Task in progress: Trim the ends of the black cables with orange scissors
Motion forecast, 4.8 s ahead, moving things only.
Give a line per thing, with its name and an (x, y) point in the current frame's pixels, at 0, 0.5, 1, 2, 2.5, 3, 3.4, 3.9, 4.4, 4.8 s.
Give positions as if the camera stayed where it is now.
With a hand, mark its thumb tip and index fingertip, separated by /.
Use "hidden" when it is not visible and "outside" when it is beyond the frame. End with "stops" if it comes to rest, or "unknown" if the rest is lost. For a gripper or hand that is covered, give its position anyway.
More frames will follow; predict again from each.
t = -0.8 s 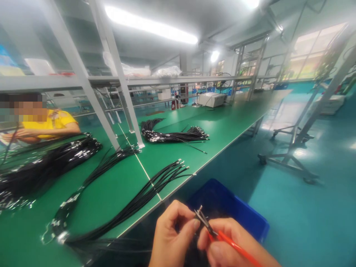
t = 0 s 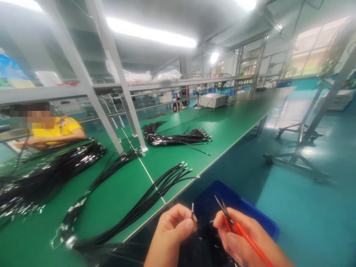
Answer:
orange-handled scissors: (236, 228) (248, 218) (244, 217) (232, 204) (231, 204) (222, 206) (226, 205) stops
black cable: hidden hidden (164, 201) (209, 212) (209, 213) (206, 209) stops
left hand: (195, 218)/(191, 222) (161, 199)/(163, 199) (158, 204)/(158, 207) (210, 215)/(206, 219) (211, 220)/(207, 225) (207, 203)/(203, 210) (202, 198)/(202, 208) (205, 199)/(202, 201) (201, 194)/(201, 200) (200, 197)/(199, 197)
right hand: (223, 229)/(215, 227) (228, 210)/(226, 206) (226, 208)/(224, 206) (214, 197)/(220, 189) (212, 194)/(217, 192) (205, 199)/(209, 199) (207, 203)/(211, 201) (209, 200)/(210, 197) stops

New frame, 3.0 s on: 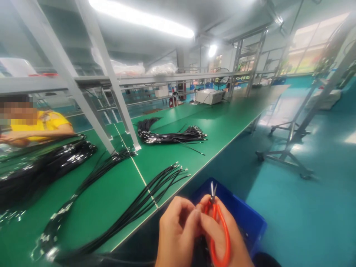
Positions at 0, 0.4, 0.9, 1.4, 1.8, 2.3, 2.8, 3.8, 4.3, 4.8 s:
orange-handled scissors: (215, 214) (219, 213) (220, 211) (220, 211) (220, 211) (220, 210) (218, 209) (205, 228) (201, 231) (199, 234)
black cable: (199, 216) (196, 218) (199, 216) (197, 215) (197, 216) (197, 215) (192, 210) (192, 213) (179, 207) (186, 209)
left hand: (200, 210)/(196, 216) (195, 206)/(195, 215) (198, 207)/(195, 208) (194, 202)/(194, 207) (193, 204)/(192, 204) (181, 208)/(192, 205) (194, 212)/(195, 217) (194, 216)/(192, 218) (182, 208)/(180, 209) (190, 209)/(187, 211)
right hand: (198, 207)/(202, 205) (200, 210)/(205, 207) (203, 208)/(204, 203) (203, 210)/(204, 204) (201, 209)/(204, 203) (201, 207)/(205, 202) (199, 204)/(202, 197) (197, 211)/(192, 211) unknown

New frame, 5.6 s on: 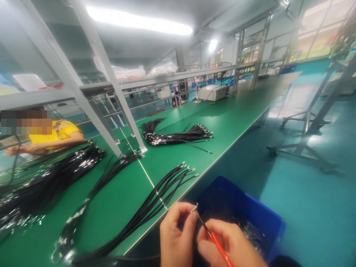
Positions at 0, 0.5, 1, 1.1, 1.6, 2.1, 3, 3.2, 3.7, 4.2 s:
orange-handled scissors: (215, 239) (215, 235) (227, 232) (235, 222) (232, 217) (222, 234) (219, 234) (218, 235) (236, 218) (242, 207)
black cable: (195, 211) (197, 210) (198, 207) (203, 210) (209, 218) (207, 214) (198, 216) (199, 215) (205, 207) hidden
left hand: (194, 210)/(197, 215) (196, 211)/(198, 216) (196, 209)/(201, 210) (200, 212)/(204, 214) (203, 216)/(207, 224) (203, 217)/(205, 225) (198, 218)/(196, 221) (198, 218)/(196, 223) (206, 217)/(211, 221) (167, 206)/(171, 207)
right hand: (198, 243)/(204, 249) (199, 237)/(205, 245) (209, 244)/(214, 231) (212, 225)/(218, 219) (209, 208)/(218, 204) (213, 218)/(210, 219) (207, 243)/(201, 241) (202, 249)/(208, 251) (217, 216)/(216, 216) (225, 199)/(223, 198)

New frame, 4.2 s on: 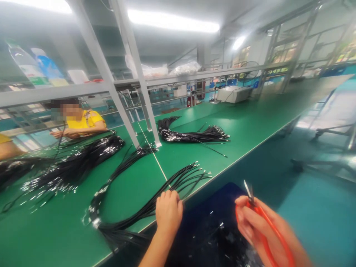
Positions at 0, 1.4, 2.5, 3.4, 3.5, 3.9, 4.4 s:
orange-handled scissors: (258, 214) (247, 223) (244, 220) (242, 223) (242, 226) (234, 232) (244, 219)
black cable: (184, 197) (222, 219) (219, 218) (215, 216) (213, 214) stops
left hand: (176, 200)/(179, 201) (225, 219)/(220, 224) (206, 209)/(214, 210) (216, 219)/(210, 226) (214, 216)/(208, 223) (218, 218)/(210, 225) (215, 216)/(209, 224)
right hand: (239, 202)/(237, 201) (227, 213)/(229, 211) (225, 212)/(229, 207) (218, 206)/(228, 213) (219, 207)/(228, 216) (219, 211)/(220, 210) (220, 207)/(224, 205)

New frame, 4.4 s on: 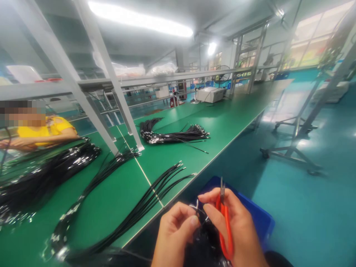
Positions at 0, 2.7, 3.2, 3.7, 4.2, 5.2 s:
orange-handled scissors: (224, 211) (210, 237) (211, 234) (221, 232) (226, 215) hidden
black cable: (199, 211) (193, 210) (194, 208) (197, 205) (205, 215) (194, 210)
left hand: (199, 215)/(194, 224) (192, 210)/(194, 213) (192, 210)/(196, 213) (193, 208)/(197, 207) (202, 213)/(205, 222) (196, 212)/(192, 217)
right hand: (203, 204)/(206, 201) (192, 239)/(199, 245) (195, 235)/(201, 242) (206, 237)/(209, 234) (206, 207)/(213, 201) unknown

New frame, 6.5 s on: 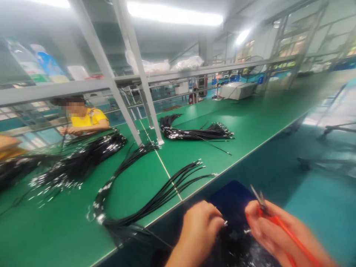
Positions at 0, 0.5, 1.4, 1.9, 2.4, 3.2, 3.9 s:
orange-handled scissors: (275, 222) (276, 215) (268, 226) (263, 223) (253, 222) (248, 219) (248, 216)
black cable: hidden (181, 200) (230, 222) (229, 223) (228, 221) (223, 214) (219, 210)
left hand: (213, 216)/(218, 218) (176, 200)/(177, 201) (227, 221)/(223, 231) (225, 223)/(224, 232) (228, 211)/(226, 220) (213, 207)/(219, 207) (220, 215)/(219, 223)
right hand: (253, 211)/(245, 211) (256, 203)/(253, 199) (242, 210)/(246, 204) (238, 207)/(244, 205) (230, 211)/(233, 208) (231, 207)/(230, 204) (230, 204)/(229, 204)

